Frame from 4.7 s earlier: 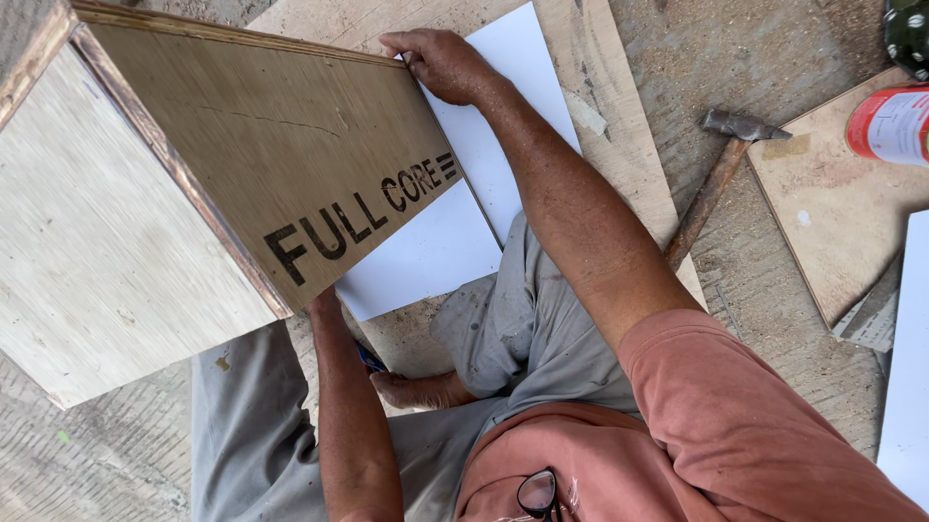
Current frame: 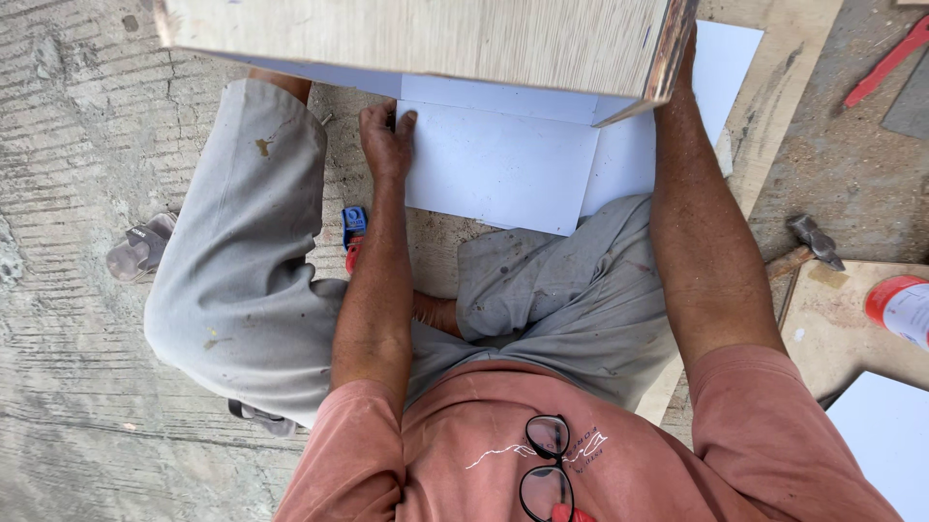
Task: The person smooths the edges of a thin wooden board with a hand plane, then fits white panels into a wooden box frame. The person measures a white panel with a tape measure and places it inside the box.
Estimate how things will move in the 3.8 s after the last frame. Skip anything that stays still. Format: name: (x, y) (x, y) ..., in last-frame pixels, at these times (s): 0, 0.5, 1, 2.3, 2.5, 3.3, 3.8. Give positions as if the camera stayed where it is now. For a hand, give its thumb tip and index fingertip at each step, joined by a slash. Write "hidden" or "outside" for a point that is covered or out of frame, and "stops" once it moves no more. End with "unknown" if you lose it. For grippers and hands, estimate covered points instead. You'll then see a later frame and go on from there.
plywood box with white lining: (436, 51) (471, 179) stops
left hand: (419, 105)/(403, 94) (435, 180)/(401, 151) (436, 189)/(408, 158) (416, 172)/(408, 156) stops
right hand: outside (600, 159)/(613, 122) (587, 195)/(596, 167) (573, 202)/(593, 175) stops

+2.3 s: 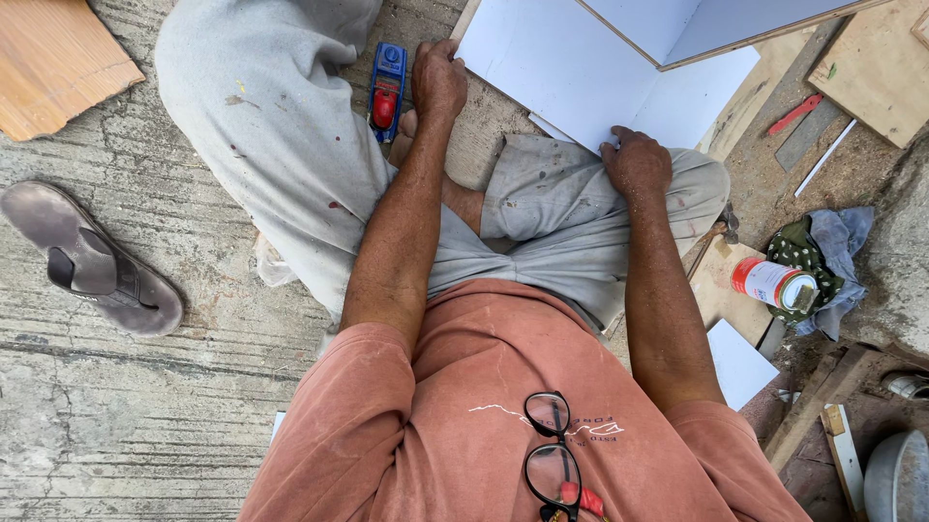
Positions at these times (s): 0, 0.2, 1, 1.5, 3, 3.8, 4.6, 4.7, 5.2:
square white laminated panel: (552, 70) (552, 69) (552, 75) (553, 75) (507, 50) (560, 62) (518, 49) (524, 54) (543, 62)
left hand: (463, 52)/(455, 32) (462, 54)/(454, 34) (457, 54)/(452, 37) (458, 57)/(451, 36) outside outside outside outside (457, 60)/(424, 18)
right hand: (596, 142)/(613, 126) (595, 142)/(614, 126) (596, 145)/(613, 131) (593, 144)/(612, 130) (551, 77)/(597, 69) (555, 72)/(601, 64) (560, 78)/(584, 69) (568, 76)/(595, 65) (612, 77)/(623, 70)

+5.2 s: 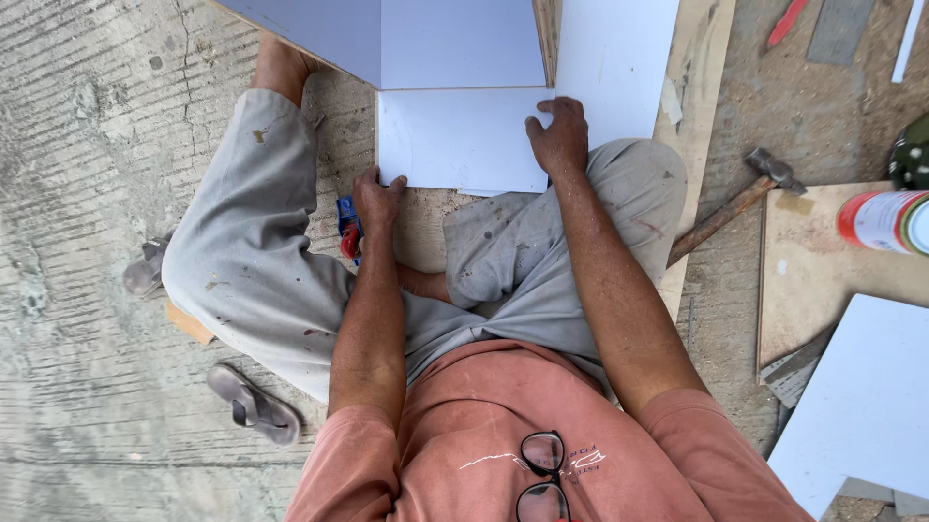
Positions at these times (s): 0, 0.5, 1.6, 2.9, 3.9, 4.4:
plywood box with white lining: (414, 36) (414, 36) (414, 36) outside outside outside
left hand: (408, 172)/(374, 160) (409, 180)/(387, 167) (341, 65)/(319, 45) outside outside unknown
right hand: (525, 112)/(538, 97) (516, 137)/(526, 112) (517, 84)/(513, 31) outside outside outside

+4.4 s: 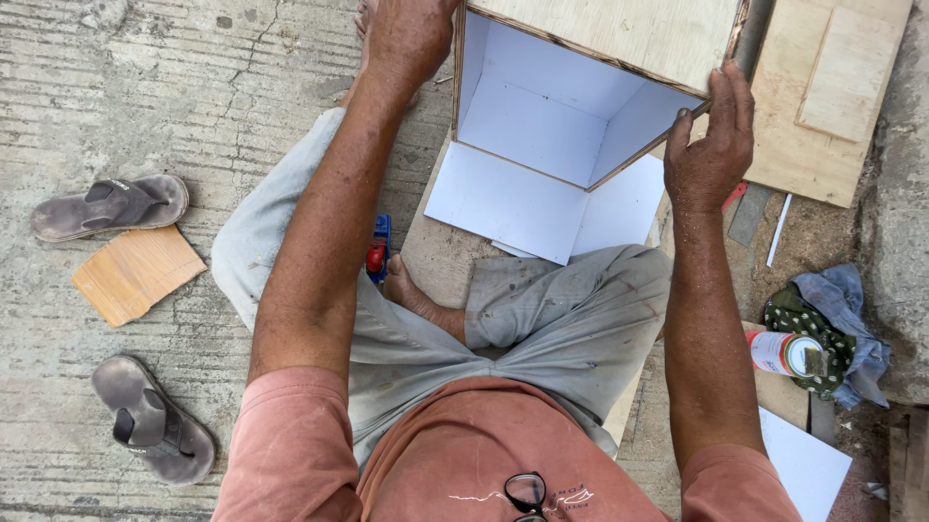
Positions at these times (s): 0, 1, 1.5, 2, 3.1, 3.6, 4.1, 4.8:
plywood box with white lining: (588, 80) (557, 146) (557, 146) (557, 146) (542, 164) (496, 153) (352, 132) (333, 100)
right hand: (689, 112)/(716, 72) (496, 293)/(496, 267) (470, 307)/(469, 289) (502, 318)/(496, 295) (576, 294)/(581, 273) (542, 306)/(545, 291) (666, 354)/(676, 343) (630, 364)/(647, 343)

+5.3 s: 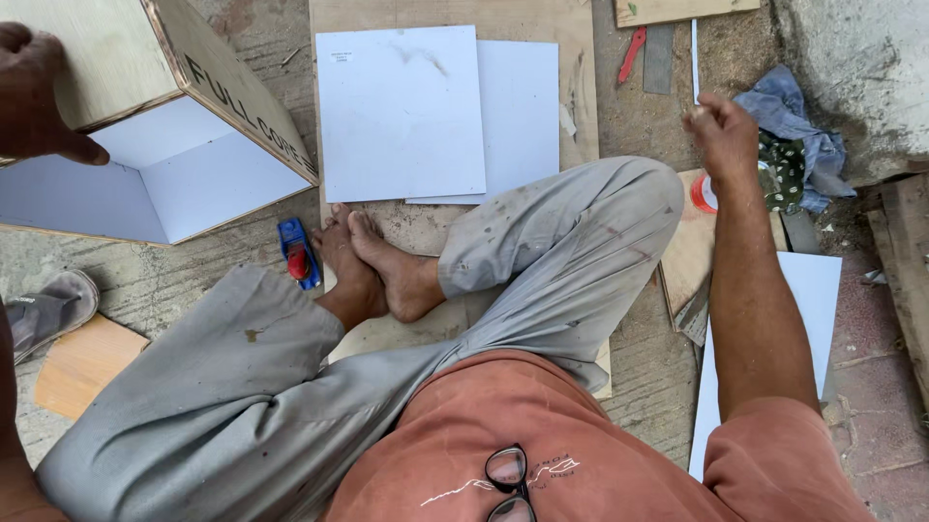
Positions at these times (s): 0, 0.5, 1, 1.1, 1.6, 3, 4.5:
plywood box with white lining: (145, 123) (168, 215) stops
square white laminated panel: (401, 113) (401, 113) (426, 134) (407, 121) outside hidden outside
left hand: (313, 183)/(275, 167) (385, 183)/(339, 163) unknown

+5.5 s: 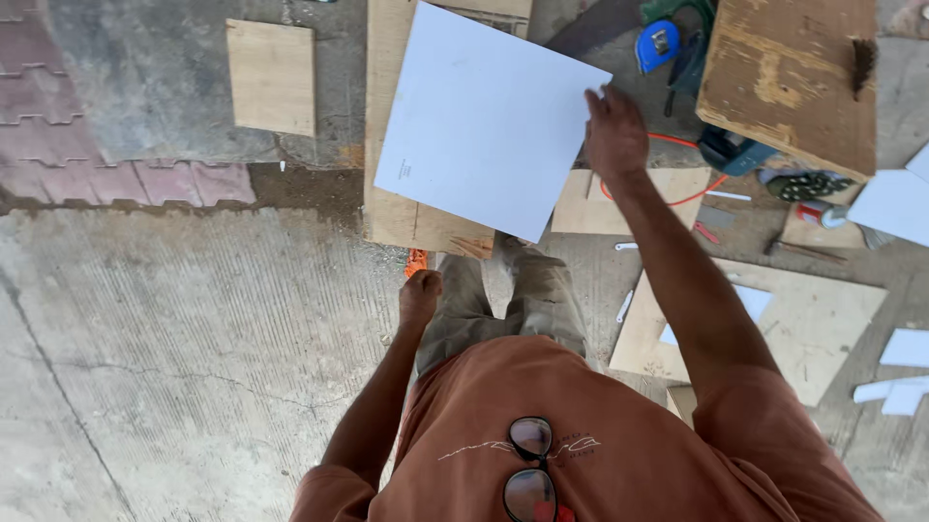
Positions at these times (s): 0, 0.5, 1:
blue tape measure: (656, 45) (624, 32) (589, 18)
left hand: (440, 272)/(441, 275) (432, 281)/(434, 277) (419, 243)/(415, 231)

